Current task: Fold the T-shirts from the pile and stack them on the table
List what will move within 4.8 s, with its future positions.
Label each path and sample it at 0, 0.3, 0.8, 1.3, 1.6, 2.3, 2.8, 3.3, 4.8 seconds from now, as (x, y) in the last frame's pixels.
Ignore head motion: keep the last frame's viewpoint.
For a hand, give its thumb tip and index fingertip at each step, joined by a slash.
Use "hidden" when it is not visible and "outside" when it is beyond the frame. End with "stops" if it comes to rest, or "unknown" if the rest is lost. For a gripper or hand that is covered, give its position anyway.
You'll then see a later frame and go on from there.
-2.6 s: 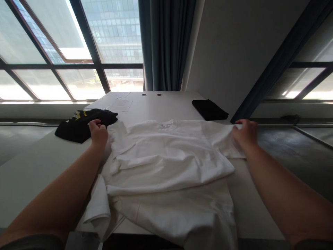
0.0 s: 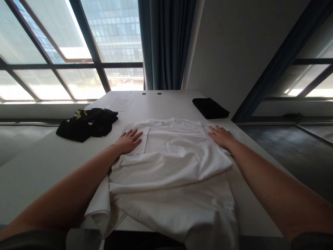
white T-shirt: (169, 164) (168, 162) (166, 160) (167, 161) (169, 160) (168, 160) (169, 159) (169, 156) (167, 148)
left hand: (140, 140)/(142, 133) (142, 133)/(143, 126) (132, 131)/(132, 128) (140, 154)/(144, 144) (147, 162)/(154, 149) (147, 161)/(154, 148) (146, 159)/(152, 148) (139, 143)/(136, 134) (129, 193)/(133, 178)
right hand: (208, 132)/(210, 127) (207, 129)/(209, 124) (222, 130)/(232, 130) (230, 130)/(232, 119) (227, 119)/(223, 107) (182, 134)/(183, 127) (196, 126)/(201, 122) (188, 123)/(193, 119) (220, 211)/(212, 203)

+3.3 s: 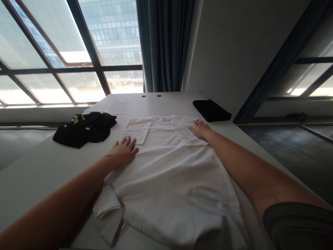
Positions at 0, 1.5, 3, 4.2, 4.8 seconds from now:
white T-shirt: (169, 162) (167, 156) (162, 172) (165, 152) (169, 160)
left hand: (137, 148)/(135, 139) (126, 207)/(131, 188) (78, 219)/(76, 219) (74, 232)/(71, 239) outside
right hand: (189, 127)/(194, 122) (227, 231)/(217, 220) (241, 218)/(242, 218) (128, 124)/(130, 123) (160, 121)/(160, 122)

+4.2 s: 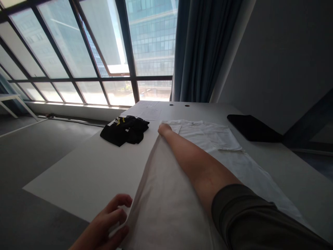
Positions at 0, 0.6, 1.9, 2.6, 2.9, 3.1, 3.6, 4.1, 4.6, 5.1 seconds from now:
white T-shirt: (200, 167) (207, 177) (221, 176) (222, 173) (223, 174) (216, 172) (202, 177) (201, 181) (204, 187) (206, 188)
left hand: (127, 225)/(121, 230) outside outside/(229, 243) outside outside outside (207, 242)/(212, 249) outside (148, 230)/(162, 223) (165, 249)/(176, 243)
right hand: (159, 130)/(160, 129) (192, 132)/(191, 133) (232, 139)/(228, 137) (254, 136)/(236, 137) (245, 135)/(237, 135) (233, 134)/(228, 134) (195, 133)/(196, 128) (195, 151)/(193, 141) (275, 249)/(249, 227) outside

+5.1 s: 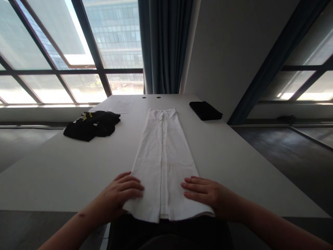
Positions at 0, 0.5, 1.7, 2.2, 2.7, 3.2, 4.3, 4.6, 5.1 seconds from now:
white T-shirt: (164, 156) (171, 148) (167, 145) (168, 150) (165, 149) (166, 149) (168, 150) stops
left hand: (132, 206)/(141, 199) (138, 164)/(142, 164) (159, 171)/(168, 161) (149, 153)/(149, 147) (146, 151)/(145, 151) (141, 149)/(142, 148) (150, 153)/(152, 149) (164, 166)/(167, 162) (181, 186)/(191, 173)
right hand: (197, 210)/(182, 197) (213, 169)/(210, 177) (175, 168)/(167, 155) (170, 158)/(163, 148) (162, 153)/(156, 147) (166, 148)/(161, 146) (175, 148)/(170, 149) (174, 151)/(170, 151) (178, 150)/(186, 150)

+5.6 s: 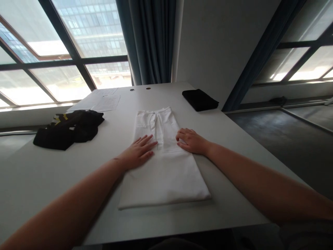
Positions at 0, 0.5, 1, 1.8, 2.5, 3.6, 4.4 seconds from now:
white T-shirt: (161, 153) (160, 156) (162, 158) (162, 163) (161, 163) (165, 161) (162, 149)
left hand: (152, 153)/(156, 144) (141, 120)/(142, 117) (139, 112)/(139, 105) (137, 133)/(142, 135) (143, 157)/(147, 147) (124, 153)/(128, 153) (154, 144)/(155, 132)
right hand: (178, 143)/(178, 141) (170, 116)/(167, 115) (170, 111)/(169, 105) (182, 131)/(173, 132) (176, 149)/(170, 140) (201, 142)/(200, 147) (170, 141)/(168, 129)

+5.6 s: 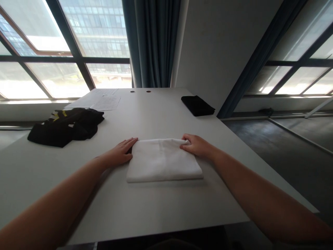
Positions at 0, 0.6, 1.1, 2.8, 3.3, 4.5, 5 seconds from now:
white T-shirt: (164, 160) (164, 159) (166, 155) (198, 101) stops
black T-shirt with yellow print: (77, 121) (77, 121) (77, 121) (77, 121) (77, 121) (132, 119) (151, 133)
left hand: (130, 155)/(137, 140) (144, 142)/(144, 138) (161, 137)/(156, 141) (152, 136)/(150, 138) (104, 121)/(101, 115) (132, 117)/(135, 117) (141, 138)/(144, 132)
right hand: (181, 147)/(182, 143) (180, 140)/(182, 138) (181, 146)/(173, 140) (202, 109)/(206, 106) (197, 118)/(198, 114) (177, 138)/(172, 134) (171, 143)/(170, 145)

